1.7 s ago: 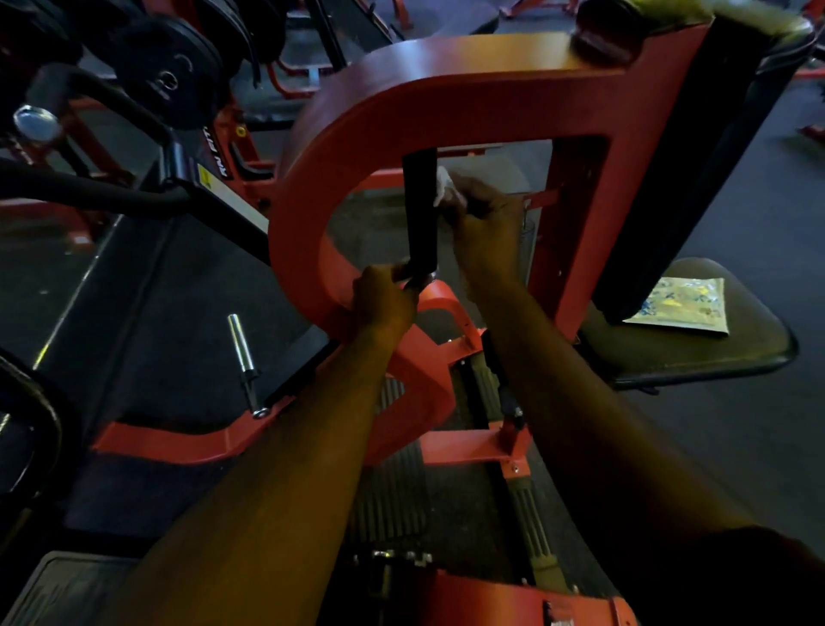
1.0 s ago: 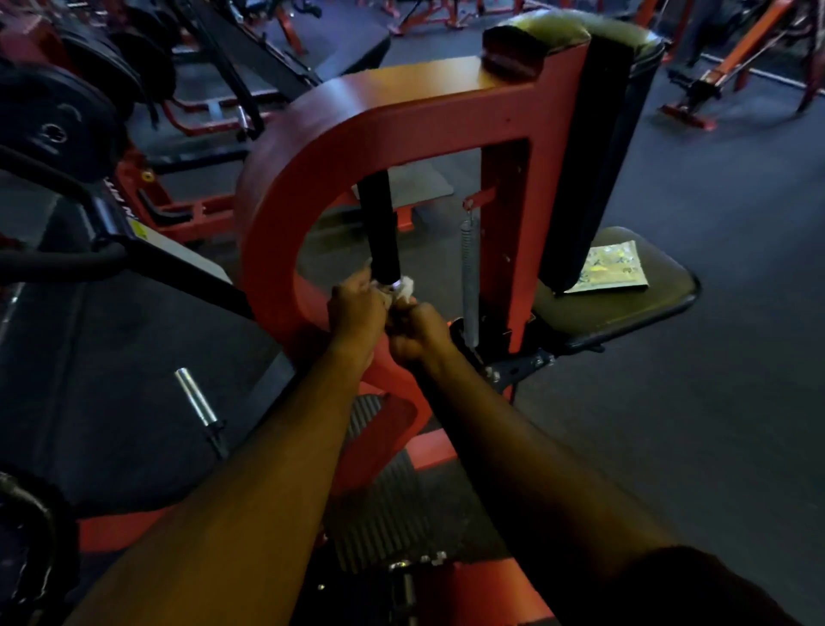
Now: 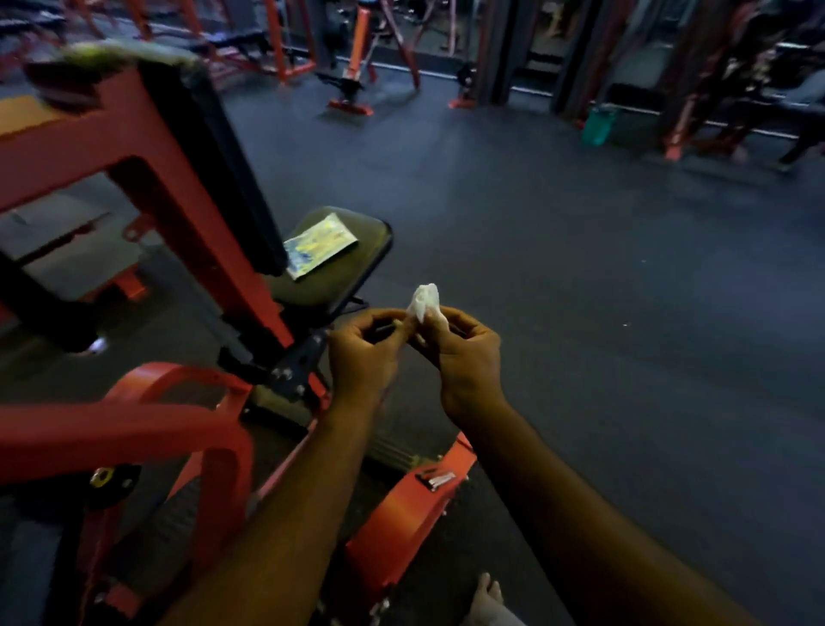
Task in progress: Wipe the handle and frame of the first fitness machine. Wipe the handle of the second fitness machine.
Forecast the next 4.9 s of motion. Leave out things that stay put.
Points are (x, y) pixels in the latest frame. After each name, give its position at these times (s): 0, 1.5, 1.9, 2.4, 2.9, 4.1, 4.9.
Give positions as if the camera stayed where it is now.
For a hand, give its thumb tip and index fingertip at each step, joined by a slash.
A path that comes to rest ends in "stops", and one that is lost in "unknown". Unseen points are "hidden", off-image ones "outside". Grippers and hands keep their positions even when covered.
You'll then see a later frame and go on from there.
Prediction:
white cleaning wipe: (425, 303) (548, 97) (453, 66) (328, 53) (179, 52) outside outside
left hand: (426, 319)/(415, 320) (544, 102)/(539, 98) (449, 70)/(447, 66) (325, 59)/(324, 53) (181, 60)/(178, 54) outside outside
right hand: (437, 312)/(430, 312) (549, 99)/(546, 98) (455, 63)/(453, 65) (329, 50)/(325, 50) (183, 48)/(177, 47) outside outside

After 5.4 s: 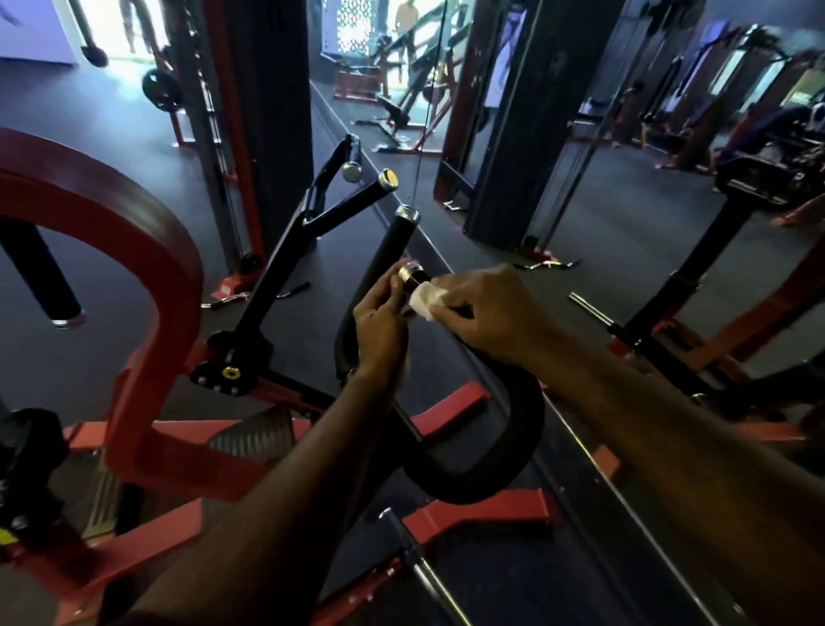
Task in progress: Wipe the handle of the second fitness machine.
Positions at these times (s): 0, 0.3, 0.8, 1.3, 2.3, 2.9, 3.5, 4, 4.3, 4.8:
white cleaning wipe: (428, 301) (412, 281) (417, 291) (417, 279) (449, 317) (508, 378) (504, 424) (433, 458) (427, 460) (465, 456)
left hand: (397, 282)/(407, 266) (406, 276)/(420, 268) (407, 275)/(414, 263) (406, 283)/(409, 264) (448, 333)/(461, 317) (481, 359)/(518, 381) (457, 456)/(460, 457) (429, 431)/(431, 442) (432, 432)/(430, 437) (430, 453)/(435, 458)
right hand: (432, 310)/(432, 304) (409, 279)/(420, 283) (420, 288)/(424, 287) (430, 274)/(423, 272) (458, 312)/(448, 305) (519, 374)/(506, 373) (507, 428)/(511, 433) (448, 454)/(452, 450) (433, 464)/(437, 470) (463, 472)/(468, 472)

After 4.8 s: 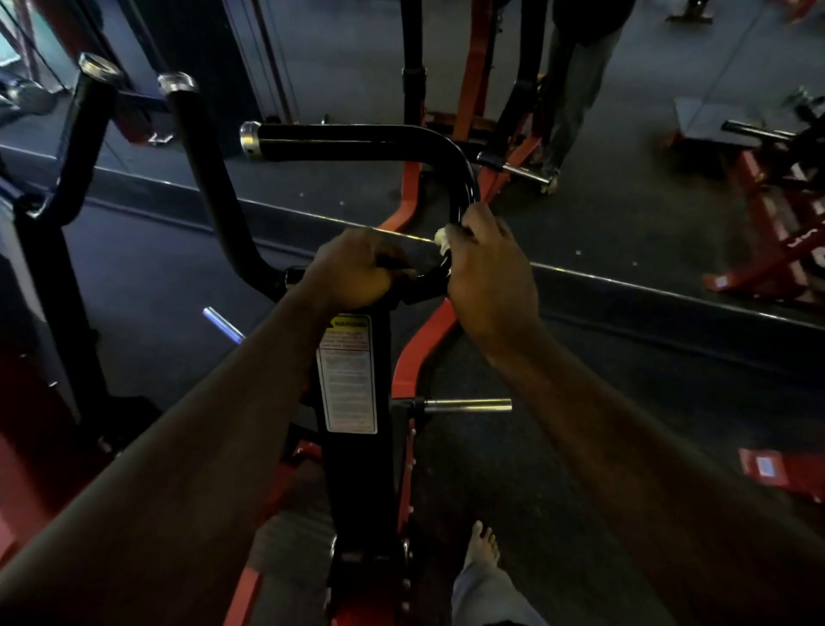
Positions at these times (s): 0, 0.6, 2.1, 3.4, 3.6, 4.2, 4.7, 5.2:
white cleaning wipe: (442, 240) (476, 210) (483, 198) (426, 269) (480, 229) (474, 152) (451, 142) (318, 111)
left hand: (411, 273)/(418, 271) (401, 271)/(406, 271) (402, 256)/(396, 268) (381, 249)/(386, 265) (381, 254)/(388, 270) (384, 257)/(388, 269) (387, 255)/(386, 271) (389, 249)/(389, 256)
right hand: (451, 249)/(452, 250) (491, 240)/(484, 221) (476, 218)/(471, 185) (441, 302)/(421, 282) (476, 234)/(460, 224) (451, 139)/(451, 138) (432, 144)/(420, 163) (325, 120)/(323, 124)

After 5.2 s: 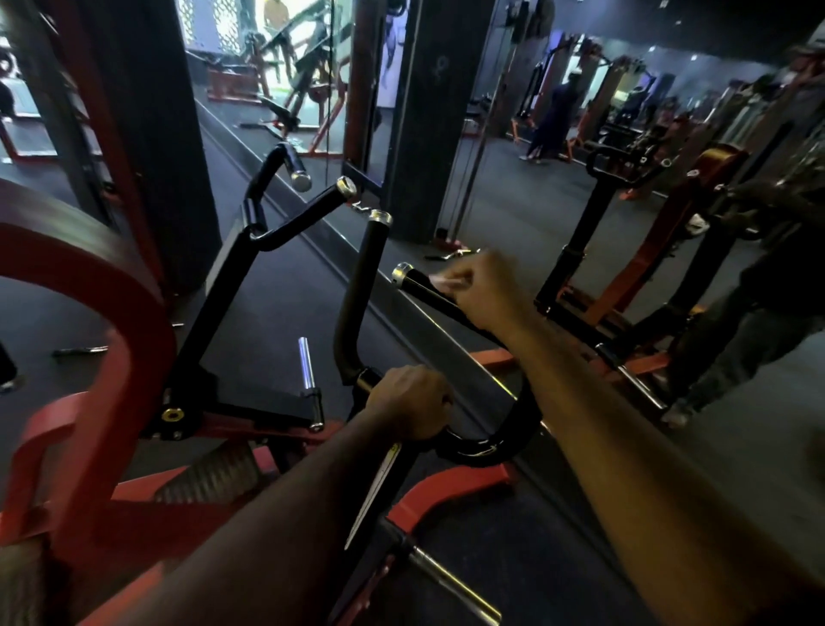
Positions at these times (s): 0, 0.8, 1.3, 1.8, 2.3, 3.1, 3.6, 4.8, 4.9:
white cleaning wipe: (450, 280) (345, 324) (319, 352) (314, 367) (323, 277) (330, 278) (334, 279) (392, 227) (391, 228)
left hand: (446, 399)/(444, 403) (385, 399)/(344, 365) (381, 404)/(370, 366) (373, 412)/(370, 383) (362, 390)/(353, 342) (361, 393)/(343, 331) (356, 396)/(358, 351) (359, 394)/(352, 340) (357, 393)/(352, 337)
right hand: (451, 288)/(448, 289) (358, 328)/(343, 305) (328, 348)/(328, 352) (323, 356)/(330, 351) (323, 258)/(327, 251) (329, 286)/(333, 291) (333, 293)/(340, 275) (395, 218)/(370, 205) (390, 220)/(382, 205)

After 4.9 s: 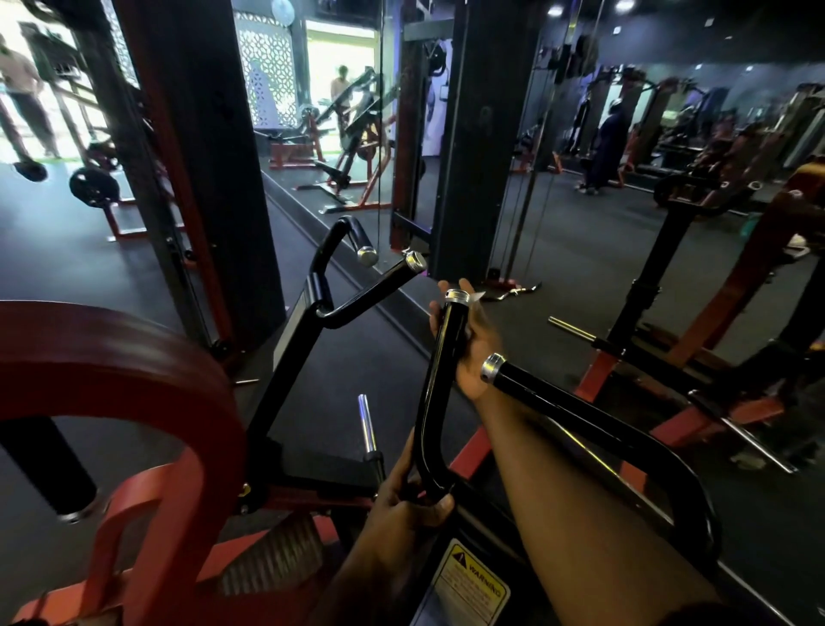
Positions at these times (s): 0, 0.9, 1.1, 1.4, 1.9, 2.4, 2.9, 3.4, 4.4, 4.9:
white cleaning wipe: (473, 306) (463, 356) (450, 406) (466, 339) (459, 366) (459, 382) (457, 376) (454, 464) (421, 382) hidden
left hand: (450, 513)/(437, 436) (454, 513)/(446, 449) (451, 508)/(450, 450) (453, 509)/(431, 454) (450, 511)/(414, 423) (450, 510)/(413, 424) (447, 510)/(415, 423) (450, 511)/(406, 432) (449, 447)/(398, 368) (462, 432)/(399, 369)
right hand: (473, 298)/(461, 281) (460, 324)/(426, 329) (438, 373)/(414, 388) (470, 309)/(434, 309) (466, 330)/(428, 336) (463, 381)/(464, 366) (452, 383)/(439, 377) (441, 461)/(428, 471) (415, 387)/(413, 391) (442, 419)/(422, 412)

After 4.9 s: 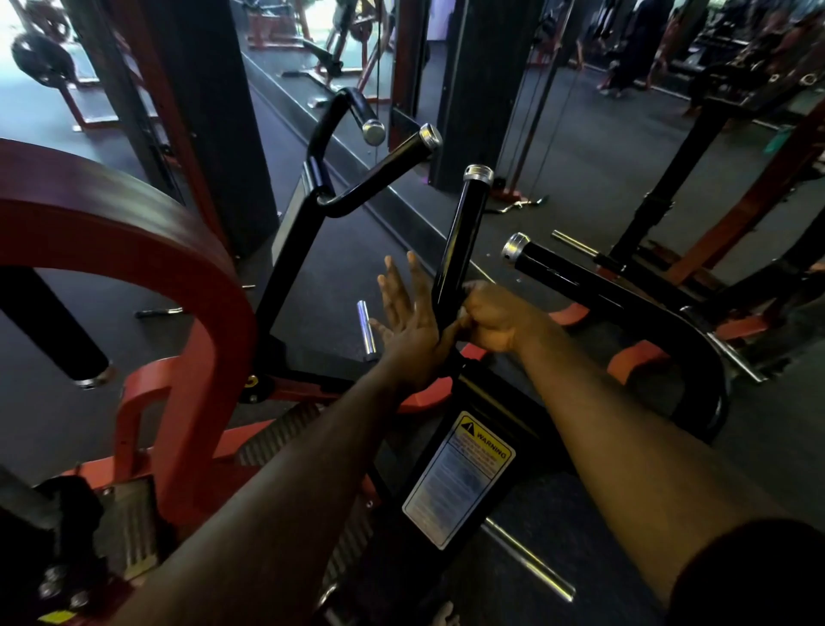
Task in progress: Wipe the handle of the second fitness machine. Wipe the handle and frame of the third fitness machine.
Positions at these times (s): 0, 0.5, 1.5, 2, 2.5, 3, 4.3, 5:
left hand: (476, 318)/(413, 253) (472, 319)/(408, 261) (366, 309)/(398, 285) (377, 310)/(437, 322) (367, 304)/(444, 327) (367, 320)/(438, 332) outside unknown
right hand: (454, 308)/(435, 300) (459, 345)/(440, 360) (389, 332)/(392, 319) (396, 298)/(400, 292) (414, 248)/(417, 247) (402, 356)/(406, 343) outside unknown

